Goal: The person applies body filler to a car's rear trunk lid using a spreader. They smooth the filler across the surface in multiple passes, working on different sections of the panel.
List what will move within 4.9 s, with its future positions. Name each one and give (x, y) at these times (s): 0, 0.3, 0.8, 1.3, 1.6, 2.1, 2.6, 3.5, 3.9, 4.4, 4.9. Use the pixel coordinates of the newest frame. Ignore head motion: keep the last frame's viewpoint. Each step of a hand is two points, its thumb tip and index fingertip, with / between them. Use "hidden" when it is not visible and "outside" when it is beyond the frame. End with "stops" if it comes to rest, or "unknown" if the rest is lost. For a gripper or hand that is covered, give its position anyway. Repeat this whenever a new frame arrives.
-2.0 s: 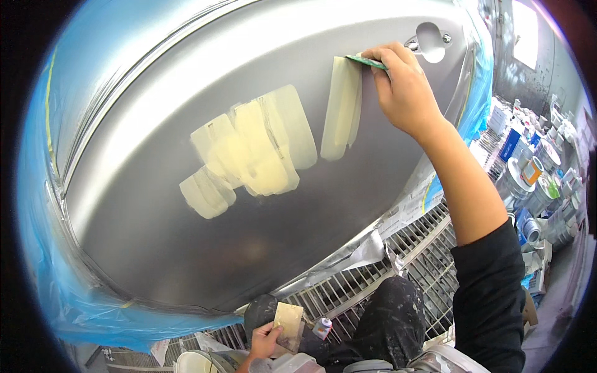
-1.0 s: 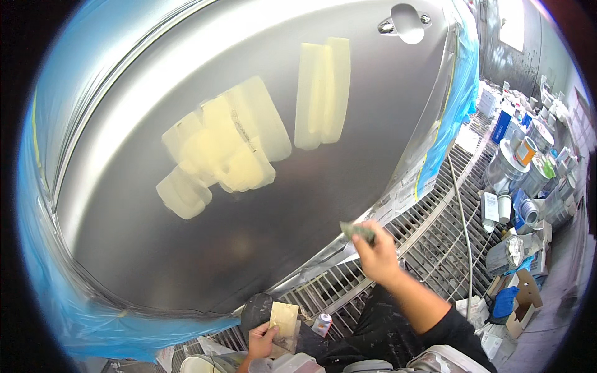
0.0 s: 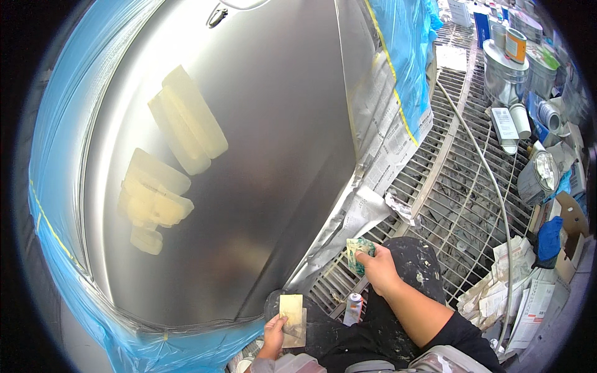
green plastic spreader: (359, 255) (361, 255) (369, 253) (368, 251) (368, 246) (369, 247) (365, 252) (309, 260) (389, 249) (428, 262) outside
pale yellow filler spreader: (291, 311) (292, 310) (300, 307) (302, 307) (300, 309) (300, 310) (299, 312) (301, 309) (300, 307) (304, 329) outside
stained grey-brown scraper: (296, 335) (297, 336) (307, 334) (311, 334) (310, 337) (310, 337) (307, 339) (311, 336) (312, 333) (317, 371) outside
left hand: (285, 318)/(289, 312) (286, 319)/(290, 312) (296, 318)/(298, 311) (300, 320)/(302, 313) (298, 322)/(301, 314) (298, 324)/(301, 316) (296, 324)/(300, 317) (298, 321)/(302, 314) (299, 319)/(302, 311) (300, 344)/(300, 337) outside
right hand: (356, 254)/(354, 248) (357, 254)/(354, 248) (366, 252)/(363, 248) (368, 248)/(367, 245) (366, 243)/(364, 240) (367, 244)/(367, 240) (363, 250)/(360, 245) (309, 262)/(306, 253) (388, 244)/(383, 239) (432, 261)/(429, 264) outside/(389, 370)

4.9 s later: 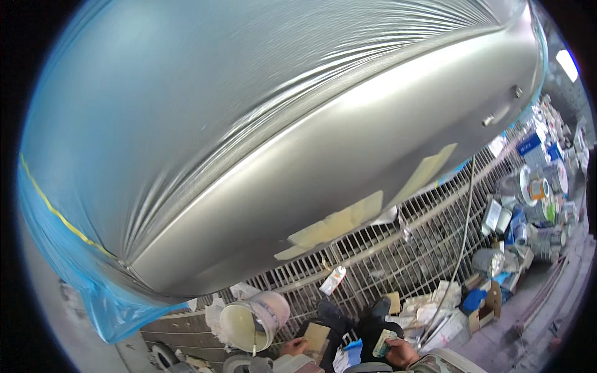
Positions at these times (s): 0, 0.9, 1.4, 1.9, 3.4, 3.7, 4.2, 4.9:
green plastic spreader: (384, 343) (456, 308) (445, 314) (471, 298) (514, 114) (507, 66) (505, 87) (501, 68)
pale yellow filler spreader: (316, 337) (408, 314) (424, 309) (430, 304) (410, 300) (410, 301) (408, 301) (405, 300)
stained grey-brown scraper: (318, 355) (397, 342) (416, 337) (421, 331) (396, 326) (395, 327) (393, 327) (388, 325)
left hand: (306, 342)/(305, 341) (401, 318)/(397, 317) (419, 314)/(415, 315) (423, 308)/(418, 308) (403, 302)/(399, 302) (402, 303)/(399, 303) (401, 304)/(397, 303) (396, 302)/(393, 301)
right hand: (386, 340)/(378, 335) (460, 304)/(457, 300) (453, 320)/(450, 313) (476, 289)/(471, 289) (524, 123)/(515, 105) (510, 85)/(502, 61) (509, 109)/(498, 85) (503, 87)/(493, 62)

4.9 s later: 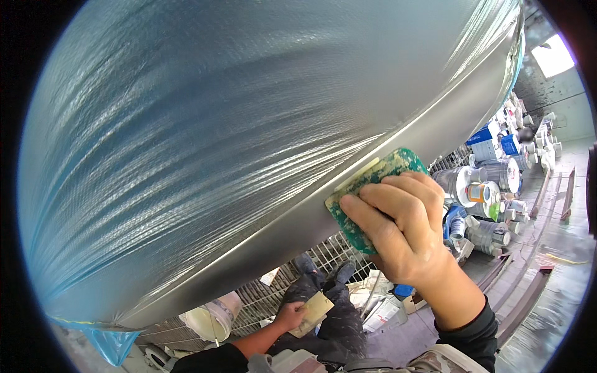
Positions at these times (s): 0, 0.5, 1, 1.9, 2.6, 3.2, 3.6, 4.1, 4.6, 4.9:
green plastic spreader: (373, 194) (390, 252) (420, 256) (436, 244) (488, 81) (489, 98) (484, 82) (499, 106) (491, 77) (489, 86)
pale yellow filler spreader: (316, 307) (316, 302) (362, 295) (379, 289) (381, 286) stops
stained grey-brown scraper: (303, 327) (305, 324) (353, 319) (373, 313) (379, 307) stops
left hand: (308, 309)/(307, 306) (308, 306)/(306, 302) (355, 299)/(353, 297) (374, 294)/(370, 292) (375, 293)/(372, 292) (371, 291)/(369, 289) (370, 290)/(369, 290) (370, 289)/(368, 288) (371, 291)/(370, 291) (372, 290)/(372, 291)
right hand: (362, 223)/(351, 198) (397, 265)/(387, 241) (427, 262)/(419, 249) (442, 252)/(434, 239) (482, 101)/(489, 77) (489, 116)/(490, 92) (480, 100)/(484, 78) (499, 125)/(501, 101) (490, 92)/(494, 70) (488, 105)/(490, 81)

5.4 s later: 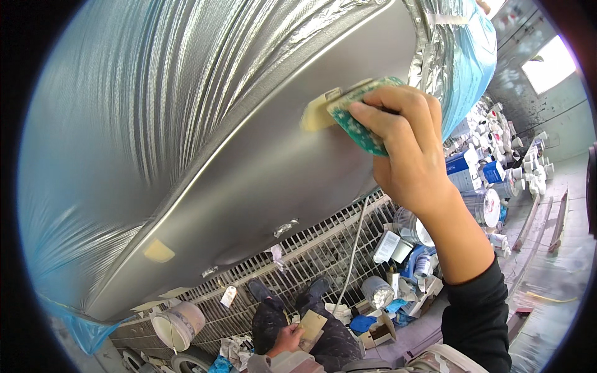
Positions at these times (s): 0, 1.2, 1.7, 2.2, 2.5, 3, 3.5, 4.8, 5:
green plastic spreader: (366, 113) (361, 280) (365, 284) (373, 276) (364, 277) (362, 158) (362, 180) (362, 178) (360, 186)
pale yellow filler spreader: (312, 325) (310, 324) (311, 310) (337, 275) (337, 278) (319, 321) stops
stained grey-brown scraper: (307, 343) (304, 344) (305, 332) (335, 297) hidden hidden hidden hidden hidden
left hand: (302, 329)/(303, 328) (301, 328)/(300, 326) (301, 315)/(301, 312) (328, 294)/(327, 283) (328, 298)/(328, 284) (312, 328)/(311, 322) (309, 324)/(307, 318) stops
right hand: (374, 132)/(359, 108) (360, 282)/(359, 276) (363, 285)/(363, 277) (366, 279)/(372, 266) (360, 282)/(360, 269) (372, 179)/(361, 155) (369, 197)/(354, 171) (365, 197)/(352, 171) (365, 205)/(352, 181)

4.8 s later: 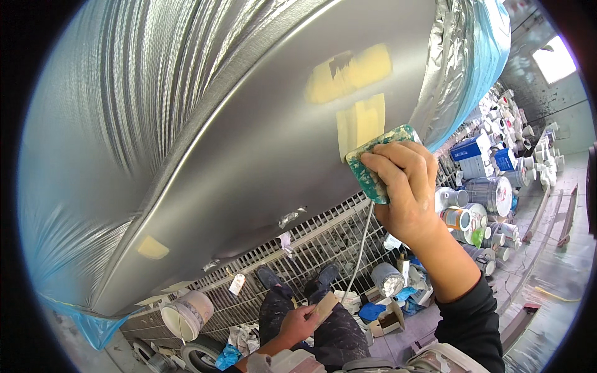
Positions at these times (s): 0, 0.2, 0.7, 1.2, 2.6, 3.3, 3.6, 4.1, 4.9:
green plastic spreader: (378, 160) (375, 169) (357, 269) (355, 280) hidden hidden hidden outside outside
pale yellow filler spreader: (325, 306) (327, 309) (320, 314) (322, 319) outside outside outside outside outside
left hand: (319, 312)/(315, 306) (320, 314)/(317, 307) (316, 320)/(313, 312) (314, 323)/(313, 315) outside unknown
right hand: (381, 182)/(367, 153) (381, 192)/(367, 164) (358, 273)/(354, 264) (357, 285)/(354, 277) unknown

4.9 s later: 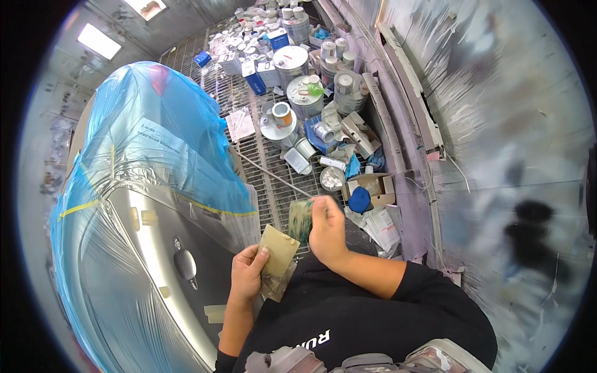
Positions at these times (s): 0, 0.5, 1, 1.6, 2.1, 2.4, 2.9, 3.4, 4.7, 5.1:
green plastic spreader: (301, 220) (346, 220) hidden hidden hidden hidden hidden hidden hidden hidden
pale yellow filler spreader: (277, 250) (259, 240) (269, 230) (230, 265) (232, 311) (244, 316) (251, 309) (249, 309) (241, 303) (250, 307)
stained grey-brown scraper: (275, 283) (271, 273) (283, 262) (265, 250) (227, 283) (235, 301) (240, 289) (248, 275) (230, 266) (229, 283)
left hand: (263, 249)/(271, 246) (250, 239)/(259, 238) (260, 233)/(266, 228) (235, 270)/(228, 260) (240, 318)/(220, 306) (244, 321)/(235, 310) (249, 311)/(251, 303) (245, 312)/(243, 305) (243, 305)/(230, 293) (252, 307)/(249, 296)
right hand: (316, 203)/(306, 210) (356, 203)/(353, 210) (320, 226)/(308, 226) (258, 248)/(256, 238) (222, 290)/(220, 277) (229, 301)/(222, 290) (252, 295)/(242, 293) (256, 277)/(249, 272) (222, 274)/(225, 260) (220, 290)/(217, 276)

